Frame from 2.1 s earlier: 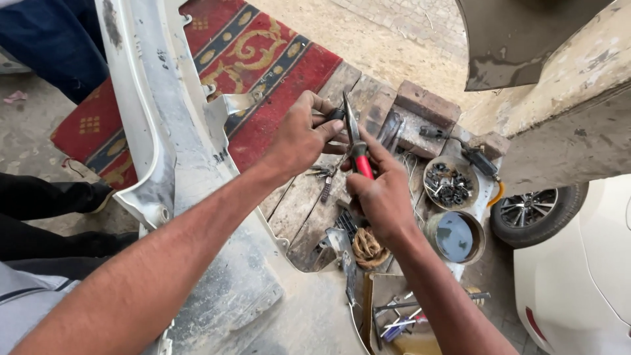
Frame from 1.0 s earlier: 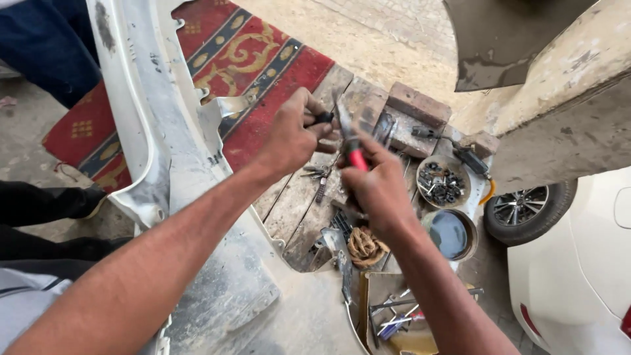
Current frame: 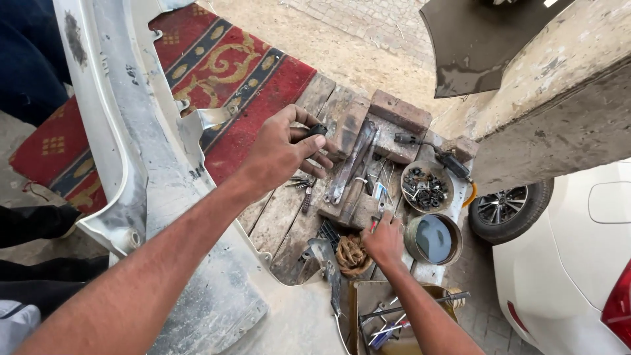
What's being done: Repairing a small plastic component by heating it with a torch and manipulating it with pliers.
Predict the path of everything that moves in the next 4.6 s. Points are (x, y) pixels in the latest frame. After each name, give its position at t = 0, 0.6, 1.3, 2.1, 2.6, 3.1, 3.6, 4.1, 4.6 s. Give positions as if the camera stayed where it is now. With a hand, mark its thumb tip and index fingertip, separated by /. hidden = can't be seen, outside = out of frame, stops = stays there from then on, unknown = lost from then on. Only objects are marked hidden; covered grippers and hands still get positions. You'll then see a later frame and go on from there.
small black plastic component: (315, 131) (310, 134) (315, 136) (300, 135) (291, 128) (294, 127) (297, 129) (303, 129) (307, 129)
red-handled needle-nose pliers: (379, 214) (374, 247) stops
wooden-handled soldering iron: (359, 185) (361, 174) (382, 177) (363, 180) (347, 199) (352, 200) (346, 201) (355, 202) (356, 204)
left hand: (323, 138)/(319, 126) (319, 138)/(316, 127) (312, 138)/(321, 132) (311, 148)/(307, 120) (301, 141)/(296, 110) (308, 140)/(298, 111) (314, 139)/(302, 112) (316, 138)/(306, 114) (317, 138)/(310, 118)
right hand: (365, 232)/(382, 219) (335, 203)/(362, 192) (395, 179)/(378, 187) (377, 210)/(391, 190) (370, 216)/(380, 198) (370, 216)/(382, 199) (367, 217)/(377, 199) (368, 223)/(378, 203) (369, 218)/(381, 200)

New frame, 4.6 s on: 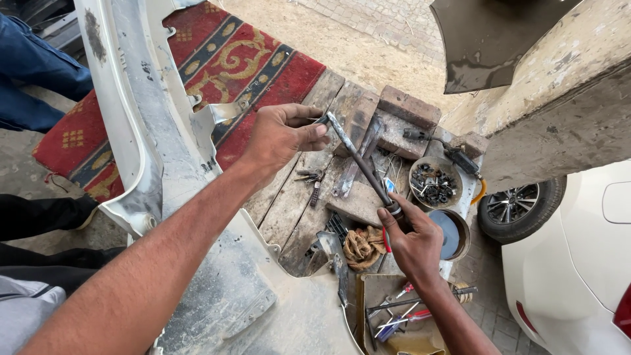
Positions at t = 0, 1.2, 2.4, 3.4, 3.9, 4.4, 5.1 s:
right hand: (378, 209)/(390, 192) (389, 209)/(401, 193) (381, 219)/(389, 205) (393, 210)/(407, 194) (393, 209)/(407, 194) (392, 206)/(408, 190) (380, 212)/(395, 194)

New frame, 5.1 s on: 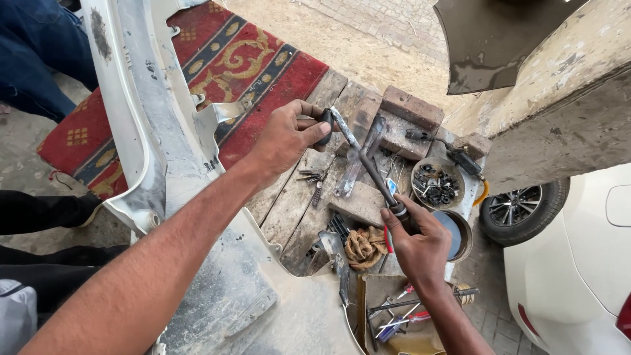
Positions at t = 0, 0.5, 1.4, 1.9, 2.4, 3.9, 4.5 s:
right hand: (382, 212)/(397, 194) (382, 214)/(393, 200) (384, 216)/(394, 202) (389, 216)/(396, 200) (386, 213)/(397, 194) (394, 213)/(401, 192) (398, 210)/(413, 188)

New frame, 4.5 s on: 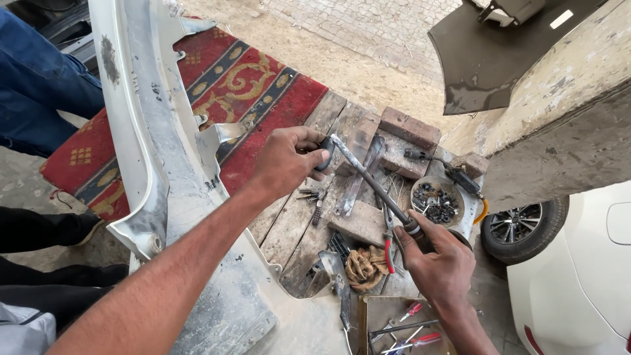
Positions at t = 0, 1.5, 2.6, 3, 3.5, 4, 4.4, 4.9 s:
small black plastic component: (324, 152) (325, 146) (320, 142) (320, 138) (320, 139) (323, 141) (325, 145) (332, 148)
wooden-handled soldering iron: (384, 195) (391, 191) (383, 205) (383, 201) (375, 204) (390, 197) (385, 192) (367, 196)
left hand: (330, 156)/(329, 145) (325, 155)/(323, 143) (323, 152)/(320, 141) (322, 149)/(319, 135) (320, 149)/(317, 135) (324, 149)/(320, 136) (327, 154)/(323, 142) (331, 158)/(329, 146)
right hand: (398, 231)/(413, 209) (400, 231)/(413, 210) (388, 240)/(396, 221) (391, 237)/(401, 219) (384, 240)/(390, 224) (390, 222)/(387, 222) (369, 207)/(375, 214) (374, 214)/(380, 214)

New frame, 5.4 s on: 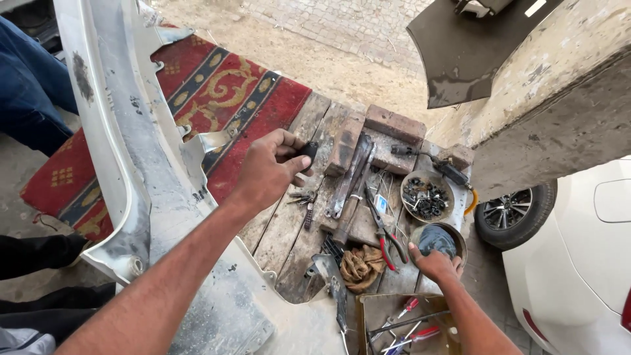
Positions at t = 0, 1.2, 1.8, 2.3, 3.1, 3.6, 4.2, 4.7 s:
small black plastic component: (308, 151) (314, 160) (317, 163) (317, 167) (319, 173) stops
left hand: (310, 161)/(305, 148) (309, 168)/(309, 157) (310, 171)/(311, 158) (313, 175)/(314, 165) (313, 180)/(315, 170) stops
right hand: (408, 243)/(431, 255) (342, 206)/(329, 162) (348, 211)/(354, 149) (342, 209)/(327, 155) (344, 205)/(350, 166) (328, 219)/(332, 175) (354, 228)/(358, 229) (324, 228)/(332, 174)

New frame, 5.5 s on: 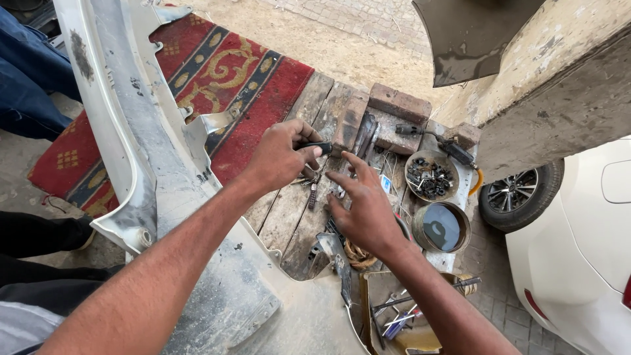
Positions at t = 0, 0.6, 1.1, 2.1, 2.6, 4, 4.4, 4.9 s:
small black plastic component: (320, 148) (323, 145) (321, 141) (329, 154) (335, 153) (326, 166) (326, 171) (318, 174)
left hand: (320, 152)/(320, 145) (321, 149)/(322, 141) (320, 143)/(319, 136) (325, 149)/(329, 147) (335, 160)/(332, 151) (329, 154)/(337, 165) (331, 160)/(334, 155) (329, 166)/(330, 167)
right hand: (332, 201)/(328, 174) (334, 192)/(338, 143) (337, 185)/(348, 133) (336, 163)/(343, 153) (342, 157)/(343, 153) (344, 164)/(346, 145) (339, 173)/(350, 136) (330, 176)/(341, 137)

